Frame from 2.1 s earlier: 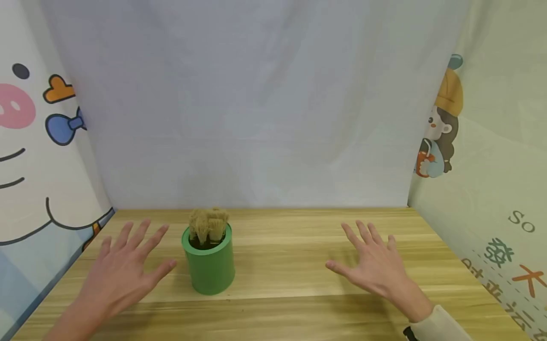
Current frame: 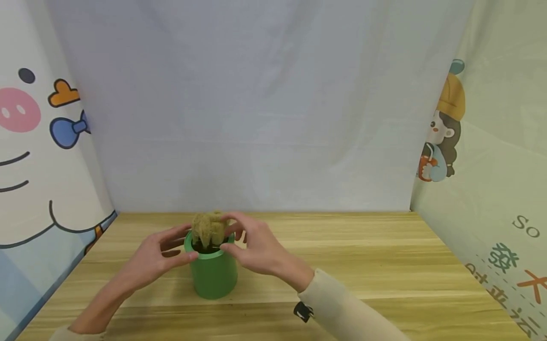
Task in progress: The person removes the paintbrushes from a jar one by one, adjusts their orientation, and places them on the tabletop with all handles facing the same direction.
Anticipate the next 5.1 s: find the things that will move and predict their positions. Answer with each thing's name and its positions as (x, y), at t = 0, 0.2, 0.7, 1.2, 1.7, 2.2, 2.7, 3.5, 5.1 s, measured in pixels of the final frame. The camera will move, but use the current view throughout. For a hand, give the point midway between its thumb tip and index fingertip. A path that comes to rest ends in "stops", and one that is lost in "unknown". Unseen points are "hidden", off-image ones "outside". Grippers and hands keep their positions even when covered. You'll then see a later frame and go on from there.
narrow yellow-handled paintbrush: hidden hidden hidden (221, 235) (221, 227) (230, 200) (258, 219) (271, 262) (266, 274)
right hand: (220, 230) (216, 229) (212, 229) (216, 225) (219, 206) (232, 175) (258, 188) (267, 227) (262, 242)

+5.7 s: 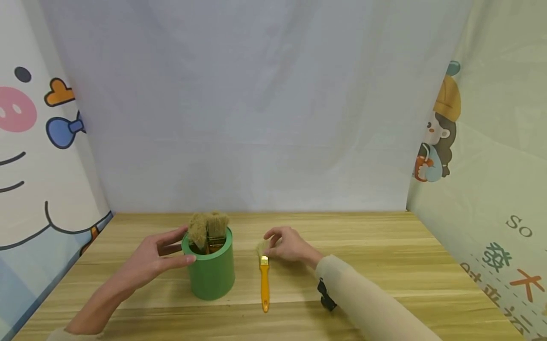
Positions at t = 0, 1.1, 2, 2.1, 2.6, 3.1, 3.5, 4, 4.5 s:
right hand: (261, 243) (266, 240) (265, 230) (260, 231) (230, 229) (222, 225) (218, 225) (217, 224) (216, 220)

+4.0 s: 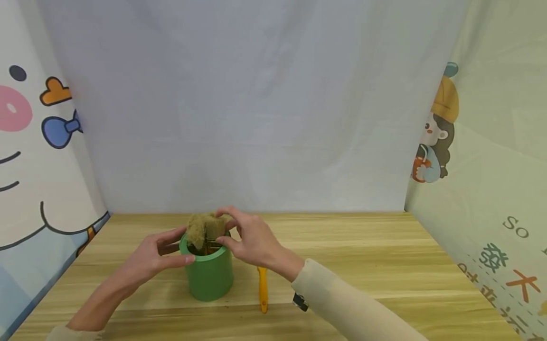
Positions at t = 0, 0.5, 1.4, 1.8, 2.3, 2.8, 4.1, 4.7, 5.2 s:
medium yellow-handled paintbrush: (214, 248) (213, 248) (220, 216) (228, 203) (247, 204) (262, 226) (283, 275) stops
right hand: (216, 225) (215, 221) (223, 186) (233, 174) (251, 176) (265, 197) (279, 241) stops

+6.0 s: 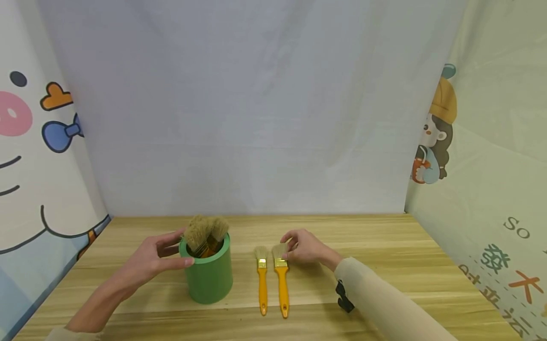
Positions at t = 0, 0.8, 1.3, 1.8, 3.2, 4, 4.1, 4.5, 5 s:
right hand: (279, 247) (279, 246) (276, 236) (253, 236) (196, 234) (202, 229) (204, 231) (208, 231) (211, 226)

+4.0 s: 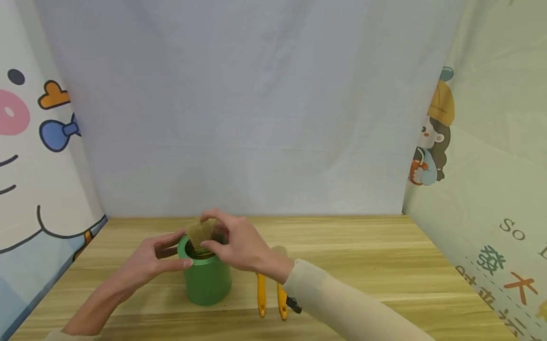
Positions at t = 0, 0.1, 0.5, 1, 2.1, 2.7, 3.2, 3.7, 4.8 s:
wide yellow-handled paintbrush: (203, 251) (203, 252) (203, 252) (204, 253) (233, 200) (266, 223) (287, 251) (300, 266) (304, 277)
right hand: (201, 230) (203, 231) (207, 232) (210, 227) (239, 169) (267, 191) (286, 215) (297, 229) (298, 243)

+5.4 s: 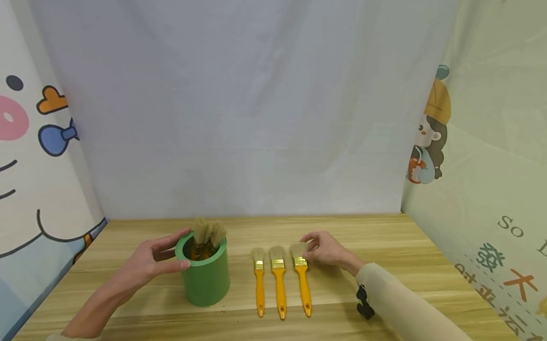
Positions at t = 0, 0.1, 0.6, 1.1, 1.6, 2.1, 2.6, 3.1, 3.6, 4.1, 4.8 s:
right hand: (296, 246) (296, 246) (296, 246) (296, 246) (297, 245) (300, 241) (295, 238) (273, 239) (241, 239) (219, 231) (214, 226)

